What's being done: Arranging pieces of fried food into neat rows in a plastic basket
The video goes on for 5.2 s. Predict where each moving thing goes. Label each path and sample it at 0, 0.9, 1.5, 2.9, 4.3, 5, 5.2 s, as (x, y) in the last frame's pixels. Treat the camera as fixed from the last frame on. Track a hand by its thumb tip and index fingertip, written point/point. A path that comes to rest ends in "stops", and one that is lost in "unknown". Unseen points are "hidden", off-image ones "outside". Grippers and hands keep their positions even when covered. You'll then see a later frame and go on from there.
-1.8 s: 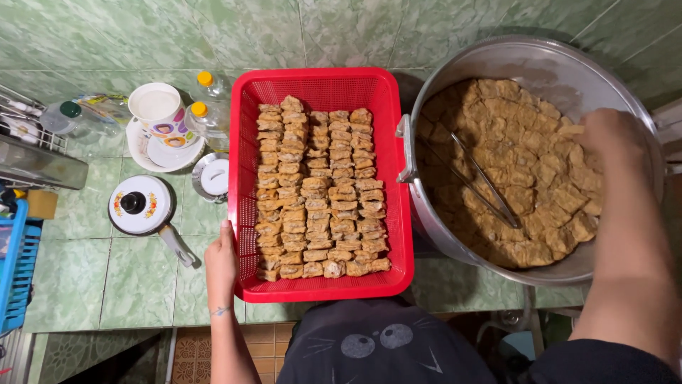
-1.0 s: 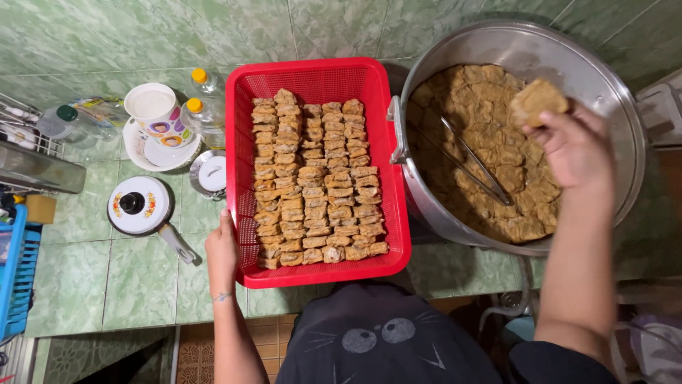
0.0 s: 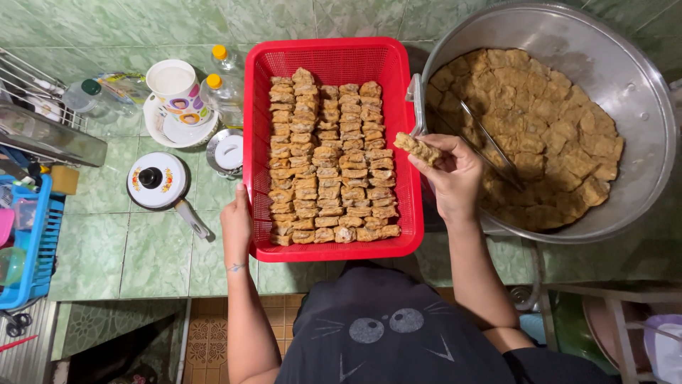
golden fried tofu piece: (418, 148) (401, 160) (406, 151) (324, 134) (327, 141) stops
right hand: (407, 156)/(426, 140) (387, 168)/(405, 155) (392, 161)/(407, 143) (321, 124)/(319, 121) (335, 124)/(323, 115) (601, 124)/(598, 118) (627, 126)/(632, 115)

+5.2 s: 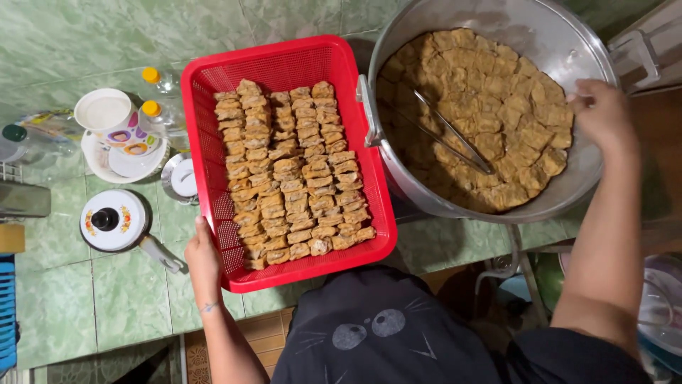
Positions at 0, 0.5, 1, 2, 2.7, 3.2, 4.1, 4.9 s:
golden fried tofu piece: hidden (555, 118) (553, 118) (424, 126) (349, 168) (348, 167) (332, 162) (281, 126)
right hand: (572, 95)/(575, 83) (532, 112)/(563, 119) (535, 116)/(579, 102) (420, 145)/(430, 115) (346, 179)/(348, 156) (346, 173)/(346, 160) (356, 164)/(342, 144) (283, 115)/(280, 112)

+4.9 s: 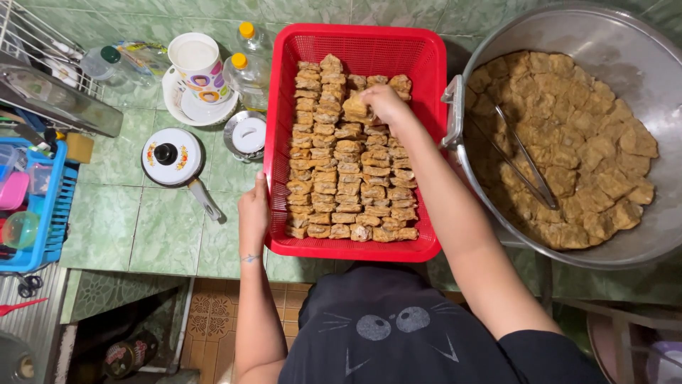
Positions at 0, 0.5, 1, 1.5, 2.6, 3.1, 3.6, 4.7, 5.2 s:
golden fried tofu piece: (357, 108) (347, 125) (349, 124) (350, 122) (346, 126) (348, 123) stops
right hand: (361, 98)/(358, 94) (344, 112)/(348, 113) (345, 116)/(347, 114) (350, 107)/(349, 107) (344, 126)/(346, 126) (354, 109)/(353, 110) (492, 158)/(485, 146) (626, 150)/(645, 143) (637, 143)/(637, 125)

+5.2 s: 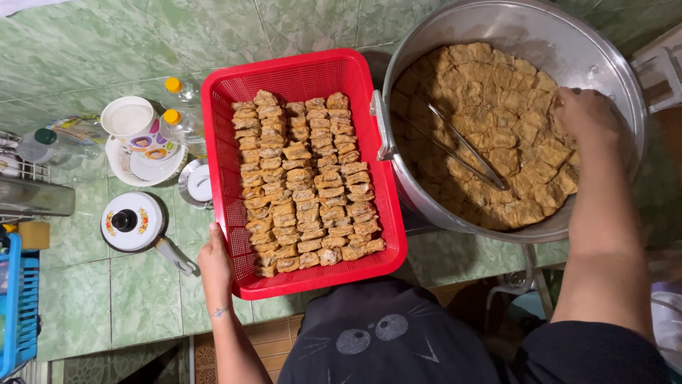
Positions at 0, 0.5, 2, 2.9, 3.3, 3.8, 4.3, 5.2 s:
golden fried tofu piece: hidden hidden (341, 191) (343, 197) (331, 188) (291, 123) (294, 137) (288, 142)
left hand: (212, 224)/(218, 258) (211, 225)/(217, 258) (213, 229)/(232, 253) (213, 229)/(233, 253) (213, 229)/(234, 253) (211, 227)/(233, 252) (214, 229)/(234, 250) (212, 230)/(235, 245)
right hand: (560, 112)/(557, 95) (567, 115)/(585, 98) (346, 202)/(349, 182) (328, 208)/(346, 193) (323, 198)/(330, 183) (293, 135)/(289, 118) (299, 140)/(291, 131) (299, 145)/(288, 138)

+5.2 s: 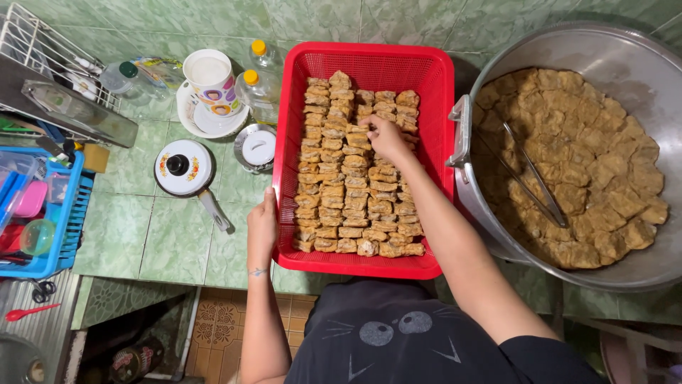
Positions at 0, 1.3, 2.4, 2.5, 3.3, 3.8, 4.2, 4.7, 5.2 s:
golden fried tofu piece: hidden hidden hidden hidden (649, 159) (463, 192) (436, 190) (430, 195) (425, 194)
left hand: (271, 194)/(285, 215) (271, 193)/(283, 215) (276, 192)/(274, 225) (276, 192)/(273, 223) (277, 191)/(275, 224) (274, 195)/(284, 220) stops
right hand: (368, 134)/(359, 125) (493, 188)/(477, 174) (640, 166)/(634, 135) (644, 157)/(637, 145) (638, 174)/(638, 159) (458, 203)/(469, 175) (431, 206)/(448, 183) (421, 205)/(442, 188) (422, 204)/(438, 198)

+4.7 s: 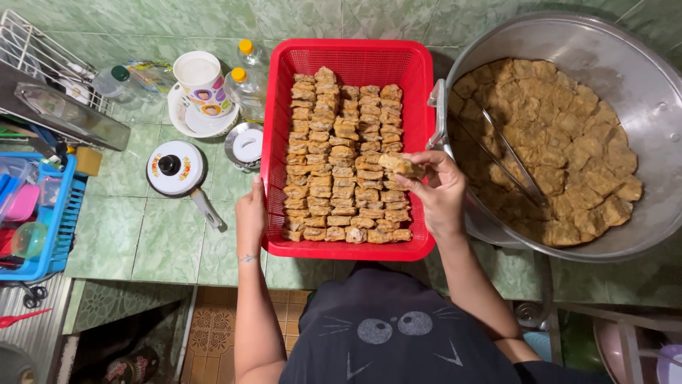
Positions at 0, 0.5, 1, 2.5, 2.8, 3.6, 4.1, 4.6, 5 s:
golden fried tofu piece: (401, 165) (397, 165) (396, 159) (348, 113) stops
right hand: (395, 177)/(413, 160) (397, 179)/(410, 170) (394, 172)/(411, 162) (349, 103)/(354, 106) (348, 109)/(345, 108) (360, 92)/(368, 95) (497, 150)/(481, 139) outside (618, 173)/(617, 162)

